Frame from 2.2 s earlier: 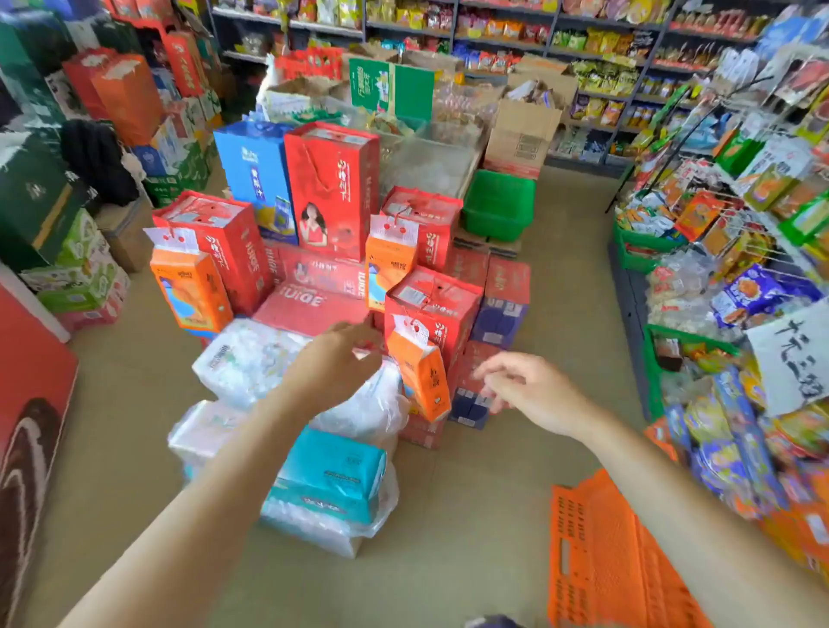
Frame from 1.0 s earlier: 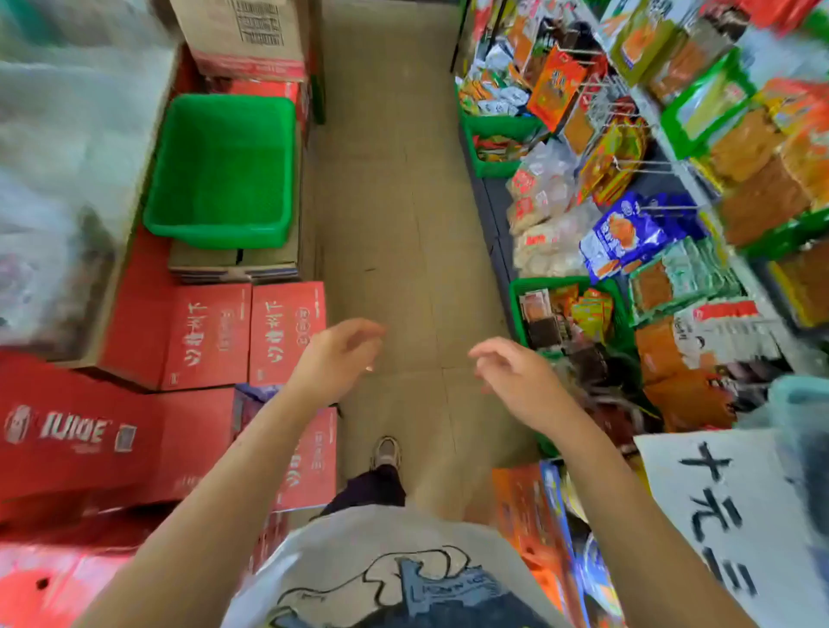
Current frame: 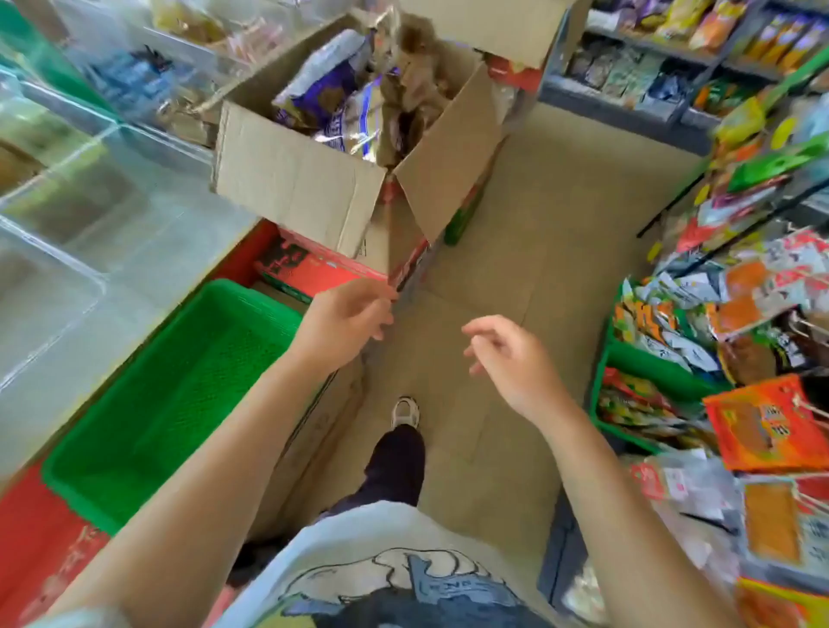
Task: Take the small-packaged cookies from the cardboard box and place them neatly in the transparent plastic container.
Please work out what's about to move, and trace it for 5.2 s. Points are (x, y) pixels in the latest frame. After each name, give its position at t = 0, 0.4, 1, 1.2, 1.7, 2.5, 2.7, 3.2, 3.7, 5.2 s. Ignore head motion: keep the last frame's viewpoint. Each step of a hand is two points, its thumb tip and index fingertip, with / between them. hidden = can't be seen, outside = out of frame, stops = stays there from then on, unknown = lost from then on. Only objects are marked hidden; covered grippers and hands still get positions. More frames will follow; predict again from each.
small brown cookie packet: hidden hidden (400, 26) (402, 35) outside (125, 78) (111, 196) hidden hidden hidden
left hand: (379, 308)/(398, 302) (361, 67)/(371, 69) (372, 68)/(338, 47) (374, 71)/(338, 45) outside (132, 192)/(94, 191) (120, 255)/(83, 258) (167, 286)/(102, 262) (158, 198)/(131, 200) (174, 66)/(145, 48)
right hand: (479, 341)/(460, 335) (447, 124)/(434, 118) (403, 30)/(397, 8) (406, 37)/(393, 21) outside (150, 83)/(134, 70) (121, 184)/(112, 178) (145, 263)/(150, 269) (100, 162)/(103, 174) (183, 63)/(166, 53)

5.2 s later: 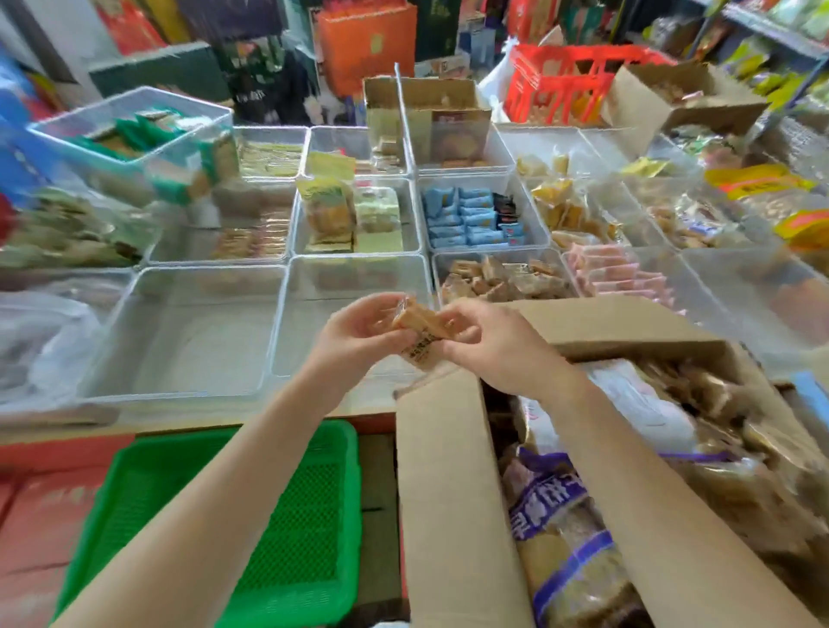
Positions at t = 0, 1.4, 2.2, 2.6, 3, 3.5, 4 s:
small brown cookie packet: (421, 333) (319, 367) stops
small brown cookie packet: hidden hidden (763, 476) (779, 467) (582, 403) (319, 319) (314, 353)
left hand: (420, 343)/(415, 307) (283, 383)/(270, 348) (674, 489)/(677, 421) (691, 484)/(683, 426) (582, 427)/(570, 381) (281, 381)/(262, 348) (286, 382)/(264, 346)
right hand: (432, 344)/(430, 321) (303, 333)/(303, 336) (742, 485)/(760, 469) (775, 475)/(789, 462) (597, 416)/(593, 382) (322, 324)/(332, 313) (319, 353)/(323, 347)

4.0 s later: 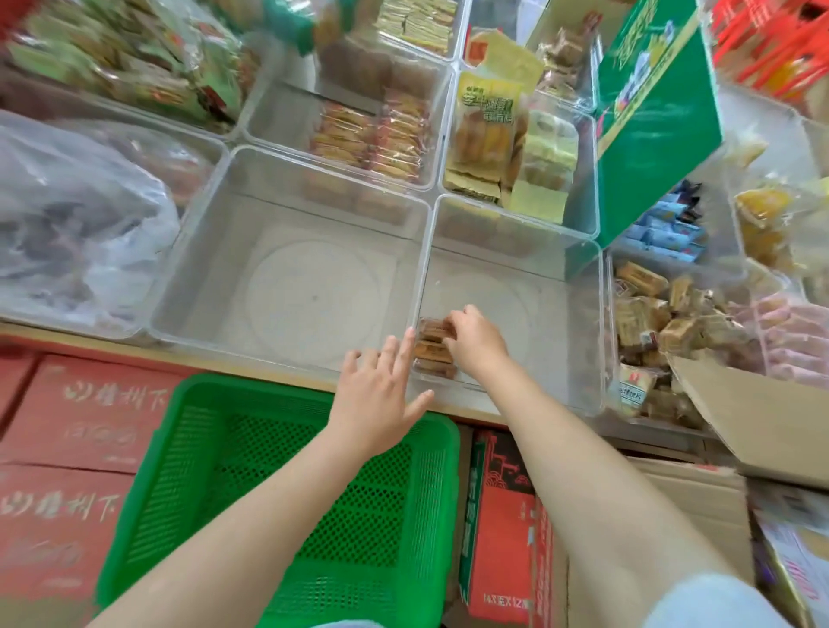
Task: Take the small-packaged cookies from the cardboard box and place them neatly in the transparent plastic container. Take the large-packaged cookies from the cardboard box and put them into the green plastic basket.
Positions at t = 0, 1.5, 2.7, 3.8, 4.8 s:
large purple cookie bag: (797, 563) outside (801, 584) (266, 473) (249, 476)
left hand: (432, 388)/(406, 326) outside outside/(790, 613) (219, 490)/(202, 464) outside
right hand: (447, 336)/(449, 326) outside outside (273, 509)/(279, 493) outside

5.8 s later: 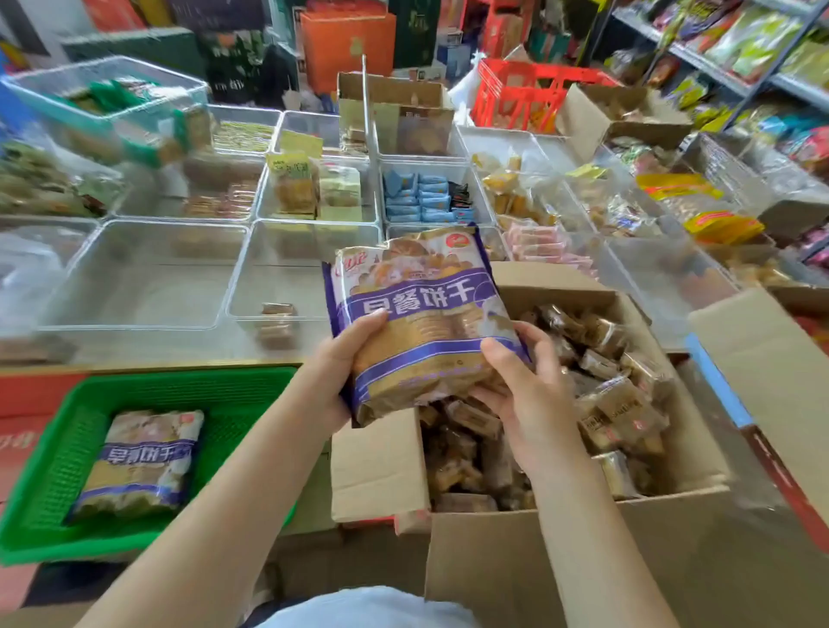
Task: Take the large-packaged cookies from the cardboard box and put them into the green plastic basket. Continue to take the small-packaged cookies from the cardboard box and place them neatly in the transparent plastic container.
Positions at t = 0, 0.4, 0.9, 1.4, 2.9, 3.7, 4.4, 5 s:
large purple cookie bag: (421, 320) (239, 367) (226, 444) (244, 451) (239, 443) stops
small brown cookie packet: hidden hidden hidden hidden hidden (448, 319) (286, 268) (277, 303)
left hand: (391, 318)/(397, 321) (214, 365)/(219, 358) (150, 451)/(154, 441) (126, 505)/(153, 442) (435, 374)/(445, 358) (432, 331)/(426, 302) (242, 302)/(222, 283) (241, 311)/(220, 288)
right hand: (480, 340)/(501, 325) (262, 361)/(281, 352) (231, 438)/(251, 431) (254, 445)/(293, 435) (481, 381)/(480, 383) (467, 303)/(435, 311) (291, 278)/(291, 264) (280, 299)/(280, 299)

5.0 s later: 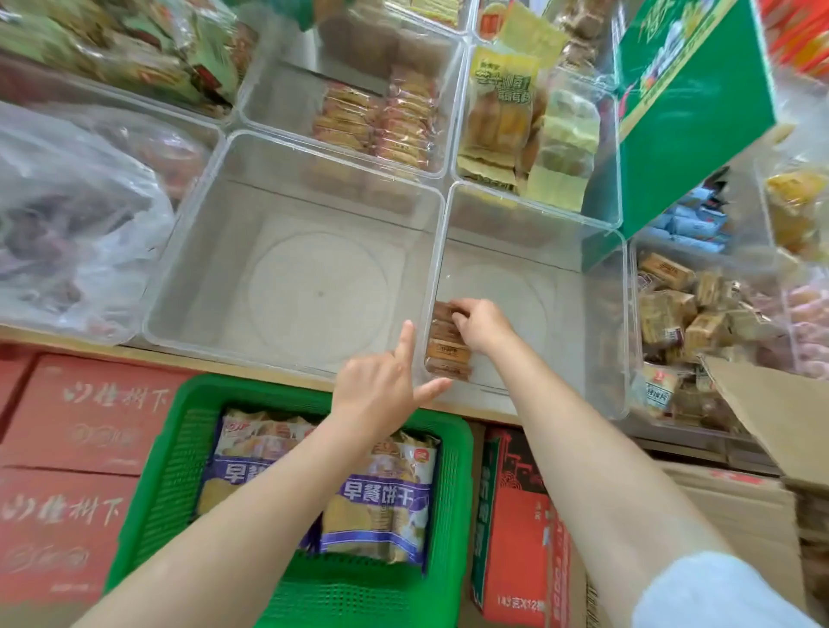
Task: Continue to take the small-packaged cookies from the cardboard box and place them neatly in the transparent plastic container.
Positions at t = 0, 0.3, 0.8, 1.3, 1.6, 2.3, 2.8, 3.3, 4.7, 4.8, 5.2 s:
small brown cookie packet: hidden hidden hidden hidden outside (670, 442) (499, 301) (454, 306) (465, 299) stops
left hand: (447, 376)/(406, 308) (446, 377)/(401, 311) (704, 502)/(695, 429) (785, 623)/outside outside (543, 417)/(525, 378) (461, 407)/(423, 386) (467, 410)/(424, 384) (666, 512)/(647, 468) (784, 616)/(751, 538) outside/(781, 552)
right hand: (457, 313)/(449, 304) (461, 308)/(471, 288) outside/(824, 539) (788, 578)/outside outside (678, 456)/(685, 434) (507, 314)/(514, 298) (473, 310)/(459, 297) outside/(800, 527) outside outside

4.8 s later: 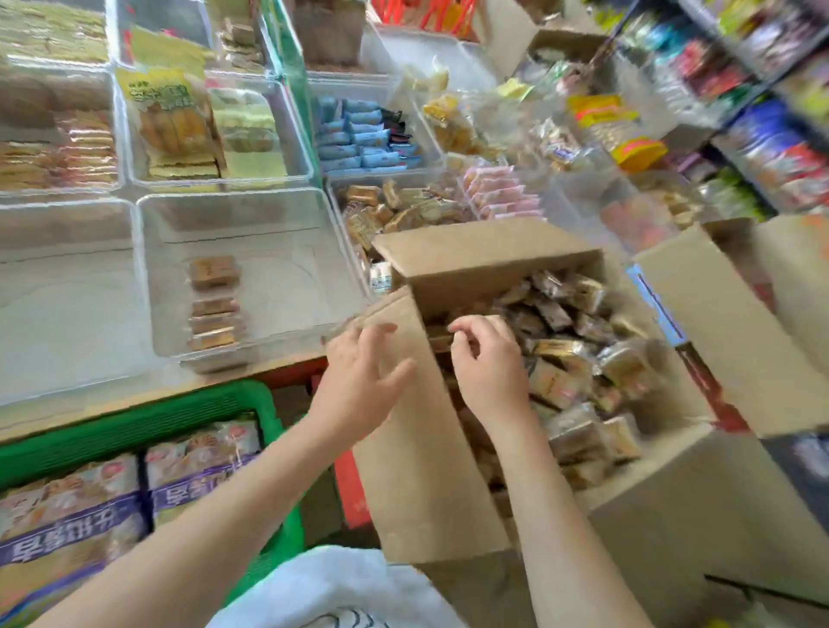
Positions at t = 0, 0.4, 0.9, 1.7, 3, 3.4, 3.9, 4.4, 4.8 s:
small brown cookie packet: hidden (484, 408) (464, 329) (213, 263) (209, 277) (199, 278) (206, 277) stops
left hand: (413, 357)/(395, 325) (443, 386)/(413, 324) (421, 341)/(435, 343) (157, 317)/(134, 300) (156, 320)/(131, 303) (155, 321)/(134, 312) (294, 315)/(289, 295) (448, 365)/(441, 297) (451, 366)/(438, 304)
right hand: (463, 334)/(451, 330) (494, 425)/(482, 389) (479, 315)/(452, 321) (223, 268)/(219, 253) (222, 278)/(204, 268) (229, 287)/(195, 264) (328, 295)/(310, 294) (485, 364)/(468, 331) (478, 350)/(466, 318)

